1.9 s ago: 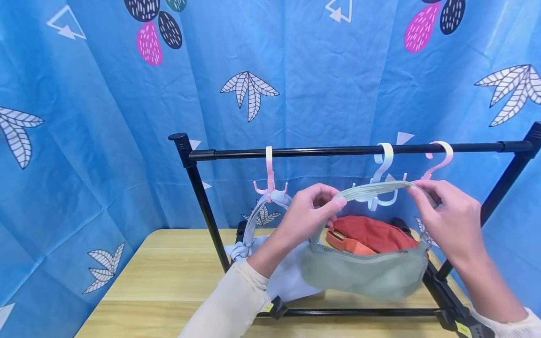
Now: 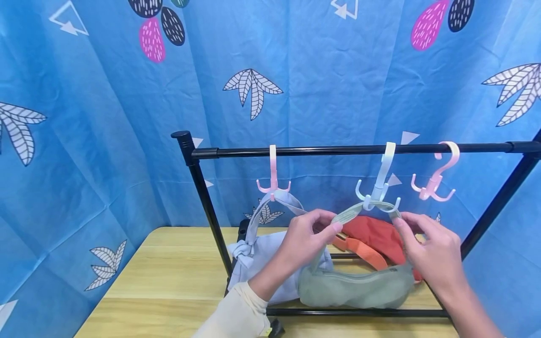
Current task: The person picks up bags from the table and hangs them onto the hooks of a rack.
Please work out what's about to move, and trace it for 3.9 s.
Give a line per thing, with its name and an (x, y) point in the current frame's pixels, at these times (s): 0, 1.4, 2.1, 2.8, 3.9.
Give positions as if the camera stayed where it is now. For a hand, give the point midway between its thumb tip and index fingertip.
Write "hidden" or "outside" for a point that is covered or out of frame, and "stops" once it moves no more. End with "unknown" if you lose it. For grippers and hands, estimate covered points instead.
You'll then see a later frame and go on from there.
left hand: (338, 224) (334, 241) (332, 244) (325, 244) (343, 260)
right hand: (393, 221) (382, 235) (394, 237) (399, 240) (410, 252)

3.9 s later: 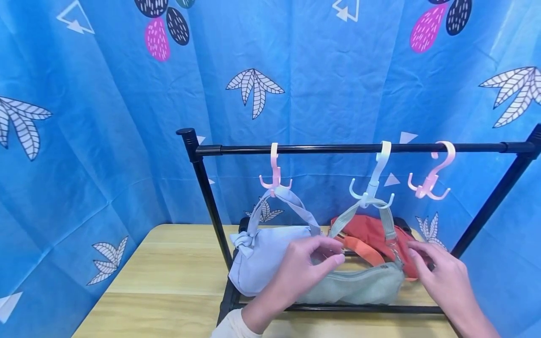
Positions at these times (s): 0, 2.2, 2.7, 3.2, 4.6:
red bag with orange strap: (377, 240) (377, 240) (377, 240) (377, 240) (396, 241)
left hand: (342, 255) (410, 315) (415, 317) (416, 308) (415, 292)

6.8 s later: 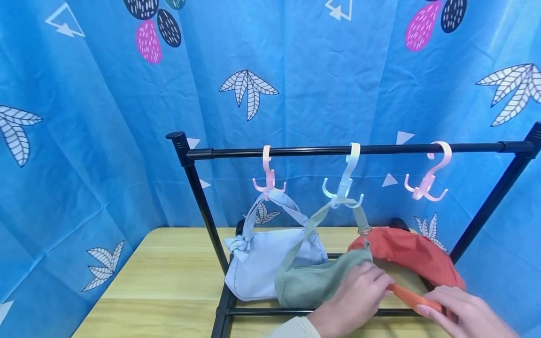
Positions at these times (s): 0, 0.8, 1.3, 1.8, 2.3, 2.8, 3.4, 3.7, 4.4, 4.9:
sage green shoulder bag: (322, 283) (310, 280) (307, 284) (307, 283) (333, 287) stops
red bag with orange strap: (407, 251) (408, 248) (426, 288) (428, 284) (433, 288) (435, 284) (438, 274) (439, 263) (441, 257) (437, 242)
light blue multi-prong hook: (346, 182) (325, 183) (314, 183) stops
left hand: (392, 289) (373, 268) (382, 264) (389, 255) (392, 250) (395, 247) (398, 236) (403, 235) (397, 219) (395, 203)
right hand: (414, 312) (426, 295) (441, 277) unknown

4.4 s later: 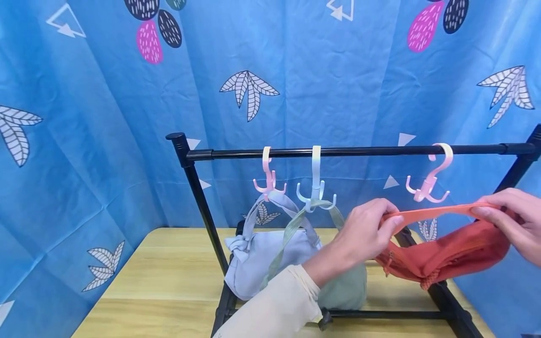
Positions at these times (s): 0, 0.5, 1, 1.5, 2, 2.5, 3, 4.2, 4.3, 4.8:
red bag with orange strap: (443, 256) (439, 241) (436, 232) (434, 225) (432, 230) (427, 238) (420, 254) (415, 268) (415, 269) (415, 276)
left hand: (398, 219) (396, 203) (397, 189) (396, 183) (396, 185) (394, 189) (392, 191) (395, 205) (396, 206) (395, 209)
right hand: (474, 205) (477, 194) (481, 183) (477, 180) (473, 181) (468, 191) (458, 201) (445, 217) (444, 216) (440, 215)

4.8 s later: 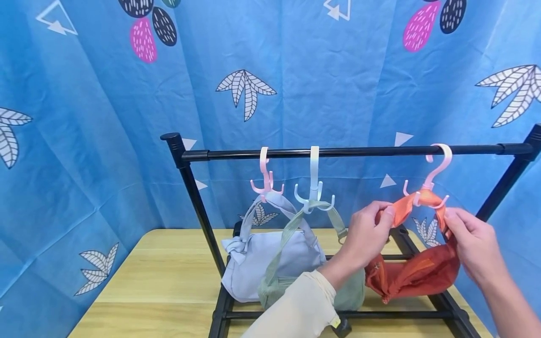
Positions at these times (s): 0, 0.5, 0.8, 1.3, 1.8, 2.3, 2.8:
red bag with orange strap: (413, 275) (413, 277) (413, 277) (413, 276) (406, 256) (403, 252) (406, 268)
left hand: (393, 209) (390, 209) (387, 210) (385, 218) (382, 225) (384, 239) (374, 250)
right hand: (437, 214) (440, 219) (441, 221) (446, 222) (448, 225) (438, 230) (428, 239)

